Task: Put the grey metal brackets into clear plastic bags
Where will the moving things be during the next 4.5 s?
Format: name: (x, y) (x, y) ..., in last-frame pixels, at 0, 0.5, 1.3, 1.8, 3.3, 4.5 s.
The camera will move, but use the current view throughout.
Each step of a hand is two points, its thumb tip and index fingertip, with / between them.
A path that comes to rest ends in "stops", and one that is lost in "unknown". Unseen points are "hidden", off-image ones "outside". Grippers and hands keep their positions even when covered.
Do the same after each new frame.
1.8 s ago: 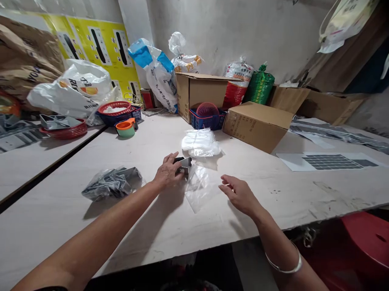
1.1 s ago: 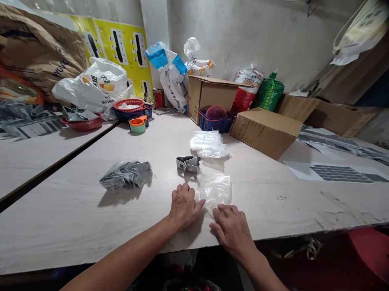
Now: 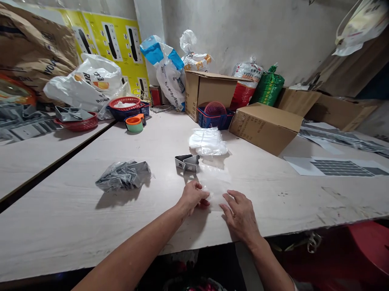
grey bent metal bracket: (189, 166) (189, 166) (189, 166) (189, 166) (222, 212) (210, 186)
clear plastic bag: (215, 188) (216, 184) (212, 183) (212, 189) (218, 204) (211, 186)
left hand: (210, 192)/(202, 186) (214, 187)/(204, 182) (209, 196)/(209, 191) (203, 195)/(205, 195) (209, 193)/(209, 197) (206, 187)/(197, 192)
right hand: (224, 204)/(223, 195) (219, 198)/(221, 197) (221, 195)/(221, 194) (222, 188)/(223, 182) (229, 201)/(227, 204) (225, 196)/(227, 192)

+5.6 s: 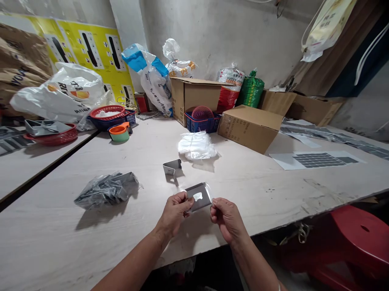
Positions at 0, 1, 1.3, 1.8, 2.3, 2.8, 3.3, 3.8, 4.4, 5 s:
grey bent metal bracket: (198, 197) (194, 193) (195, 197) (197, 208) (196, 213) (198, 219) (193, 222) (196, 217) (190, 216) (197, 220)
clear plastic bag: (199, 197) (194, 191) (196, 197) (197, 209) (196, 214) (202, 218) (197, 220) (198, 218) (198, 209) (197, 215)
left hand: (195, 198)/(187, 206) (189, 201)/(187, 205) (190, 206)/(187, 210) (191, 205)/(189, 207) (191, 209)/(198, 204) (194, 218)/(199, 223) (191, 219)/(196, 223) (188, 220)/(195, 223) (182, 211)/(190, 215) (193, 208)/(198, 212)
right hand: (213, 199)/(214, 206) (211, 204)/(214, 199) (212, 201)/(213, 203) (210, 206)/(207, 210) (207, 215)/(204, 217) (206, 200)/(196, 200) (213, 197)/(203, 195) (208, 198)/(199, 199) (218, 197)/(212, 191) (205, 209)/(203, 213)

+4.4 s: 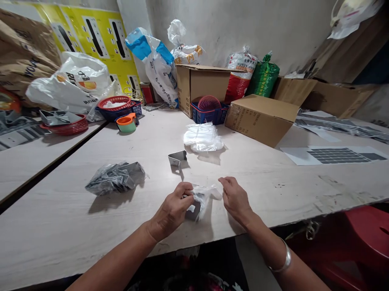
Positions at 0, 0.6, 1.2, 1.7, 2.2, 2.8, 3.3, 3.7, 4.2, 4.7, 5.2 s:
grey bent metal bracket: (194, 207) (202, 211) (206, 203) (199, 198) (202, 200) (202, 196) (201, 200) (201, 198) (200, 200) (167, 187) (139, 175)
clear plastic bag: (202, 200) (201, 206) (206, 206) (199, 201) (208, 199) (203, 194) (201, 200) (201, 198) (200, 200) (167, 187) (138, 175)
left hand: (186, 201)/(194, 206) (197, 199)/(202, 203) (193, 195)/(190, 201) (191, 190)/(186, 193) (190, 219)/(197, 215) (199, 210)/(205, 204) (194, 202)/(198, 206) (197, 210)/(200, 209) (192, 204)/(191, 200) (136, 182)/(133, 173) (116, 169)/(119, 173)
right hand: (223, 190)/(217, 184) (209, 201)/(208, 205) (218, 197)/(213, 197) (210, 194)/(206, 193) (207, 223)/(194, 212) (206, 209)/(198, 206) (204, 198)/(199, 196) (200, 197)/(198, 199) (203, 199)/(202, 199) (171, 189)/(170, 192) (132, 181)/(133, 178)

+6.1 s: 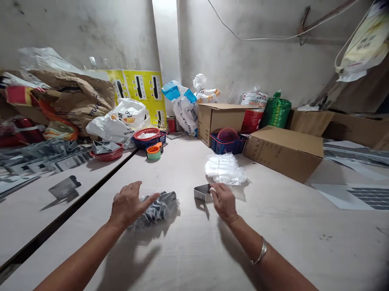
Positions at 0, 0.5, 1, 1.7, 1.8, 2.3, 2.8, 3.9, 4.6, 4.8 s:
clear plastic bag: hidden (235, 177) (226, 216) (226, 228) (227, 229) (221, 270) (248, 251) (234, 220) (224, 220) (220, 216)
left hand: (158, 195)/(147, 186) (216, 234)/(215, 235) (221, 220)/(214, 220) (220, 236)/(211, 229) (220, 239)/(212, 229) (219, 240)/(228, 239) (226, 245)/(225, 244) (229, 236)/(228, 233) (212, 232)/(215, 236) (215, 235)/(219, 239)
right hand: (213, 192)/(209, 186) (240, 189)/(237, 188) (223, 256)/(219, 244) (236, 222)/(236, 209) (236, 221)/(237, 209) (230, 252)/(220, 220) (232, 232)/(228, 226) (247, 231)/(246, 233) (237, 234)/(236, 215) (219, 212)/(220, 202)

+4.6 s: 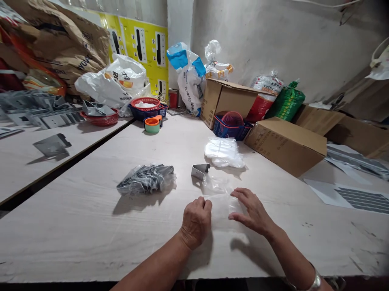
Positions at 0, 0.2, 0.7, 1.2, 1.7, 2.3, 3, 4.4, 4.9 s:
grey bent metal bracket: (200, 171) (200, 171) (205, 170) (235, 238) (242, 222) (222, 201) (216, 198) (228, 215) (237, 211)
clear plastic bag: (219, 198) (215, 195) (223, 210) (222, 201) (225, 208) (225, 203) (226, 209) (231, 216) (242, 213)
left hand: (206, 208)/(208, 211) (208, 210)/(211, 214) (212, 213)/(213, 216) (215, 211)/(216, 214) (231, 226)/(232, 225) (220, 208)/(212, 213) (217, 205)/(209, 210) (223, 209)/(218, 215) (220, 213)/(219, 215)
right hand: (230, 212)/(232, 195) (216, 191)/(218, 181) (212, 167)/(208, 173) (244, 230)/(244, 235) (249, 213)/(251, 223) (242, 214)/(244, 201) (243, 221)/(244, 215) (249, 221)/(239, 210) (256, 223)/(248, 215)

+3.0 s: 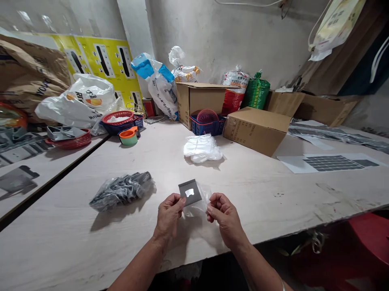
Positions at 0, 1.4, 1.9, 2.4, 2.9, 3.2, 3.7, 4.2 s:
grey bent metal bracket: (190, 192) (203, 205) (209, 200) (207, 202) (203, 212) (202, 209) stops
clear plastic bag: (196, 200) (202, 204) (211, 199) (207, 202) (204, 211) stops
left hand: (188, 198)/(182, 205) (194, 201)/(190, 207) (193, 205)/(193, 207) (193, 202)/(194, 209) (186, 208)/(190, 212) (190, 208)/(194, 204) (191, 196)/(191, 204) (194, 198)/(197, 196)
right hand: (210, 206)/(212, 200) (219, 205)/(210, 198) (223, 205)/(217, 200) (223, 208)/(218, 208) (227, 205)/(224, 206) (210, 213)/(220, 209) (219, 207)/(218, 208) (217, 206)/(215, 210)

